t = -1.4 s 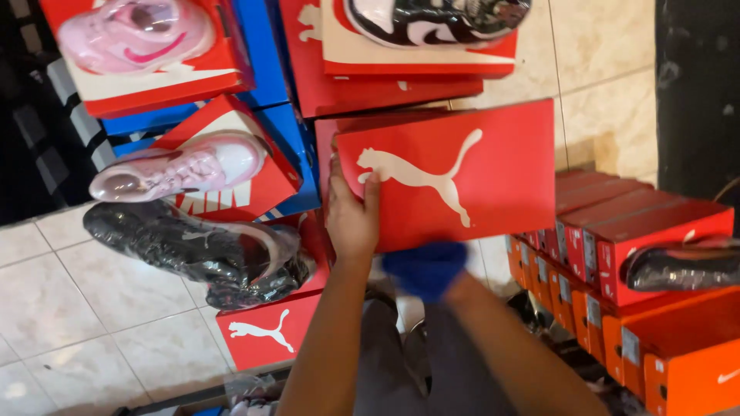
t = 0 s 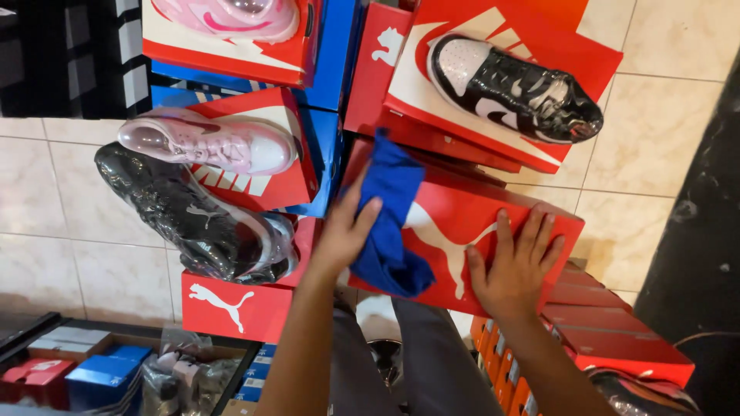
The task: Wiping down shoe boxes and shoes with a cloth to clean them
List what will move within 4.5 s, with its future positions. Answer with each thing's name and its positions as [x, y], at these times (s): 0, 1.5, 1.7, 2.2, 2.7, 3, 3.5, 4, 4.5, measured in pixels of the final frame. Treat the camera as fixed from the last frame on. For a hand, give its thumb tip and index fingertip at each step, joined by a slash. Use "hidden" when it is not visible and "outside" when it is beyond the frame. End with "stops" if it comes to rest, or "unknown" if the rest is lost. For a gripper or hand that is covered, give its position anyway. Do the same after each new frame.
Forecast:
red Puma shoe box with white logo: [460, 237] [455, 238] [450, 245] [459, 241] [439, 206] [437, 205] [441, 204] [441, 203] [453, 207]
blue cloth: [390, 220] [441, 282] [467, 302] [482, 248] [435, 141] [572, 202] [563, 189] [570, 193] [536, 177]
left hand: [372, 205]/[366, 169] [425, 292]/[425, 277] [457, 315]/[452, 300] [487, 273]/[447, 238] [458, 154]/[431, 121] [580, 213]/[579, 156] [567, 188]/[550, 155] [574, 195]/[562, 157] [552, 181]/[549, 165]
right hand: [468, 249]/[502, 212] [478, 249]/[518, 214] [481, 269]/[502, 222] [629, 250]/[581, 207] [583, 229]/[559, 189] [588, 210]/[565, 182] [597, 212]/[561, 190] [587, 203]/[561, 185] [597, 220]/[573, 199]

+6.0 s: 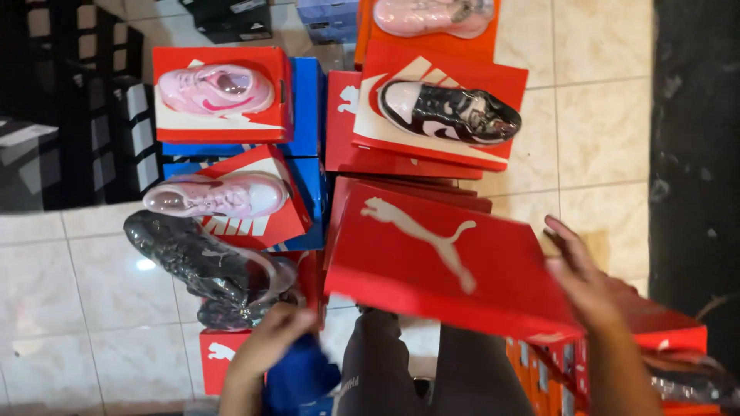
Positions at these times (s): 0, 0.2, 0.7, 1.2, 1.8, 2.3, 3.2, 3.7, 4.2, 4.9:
red Puma shoe box with white logo: [449, 260] [437, 259] [584, 274] outside [600, 223] [574, 238] [595, 249] [595, 249] [595, 249] hidden
blue cloth: [301, 376] [330, 345] [345, 356] [551, 327] [517, 314] [498, 319] [513, 358] [487, 348] [577, 345] outside
left hand: [307, 312]/[308, 331] [342, 309]/[324, 274] [333, 328]/[328, 304] [538, 294]/[522, 284] [505, 288]/[493, 285] [486, 298]/[487, 298] [501, 330]/[497, 327] [476, 325]/[472, 322] [567, 329]/[562, 324] outside
right hand: [554, 267]/[542, 232] [502, 280]/[501, 252] [568, 309]/[564, 274] [644, 266]/[638, 248] [568, 259]/[569, 242] [549, 277]/[558, 256] [501, 321]/[499, 319] [479, 307]/[481, 304] [527, 309]/[522, 323] outside

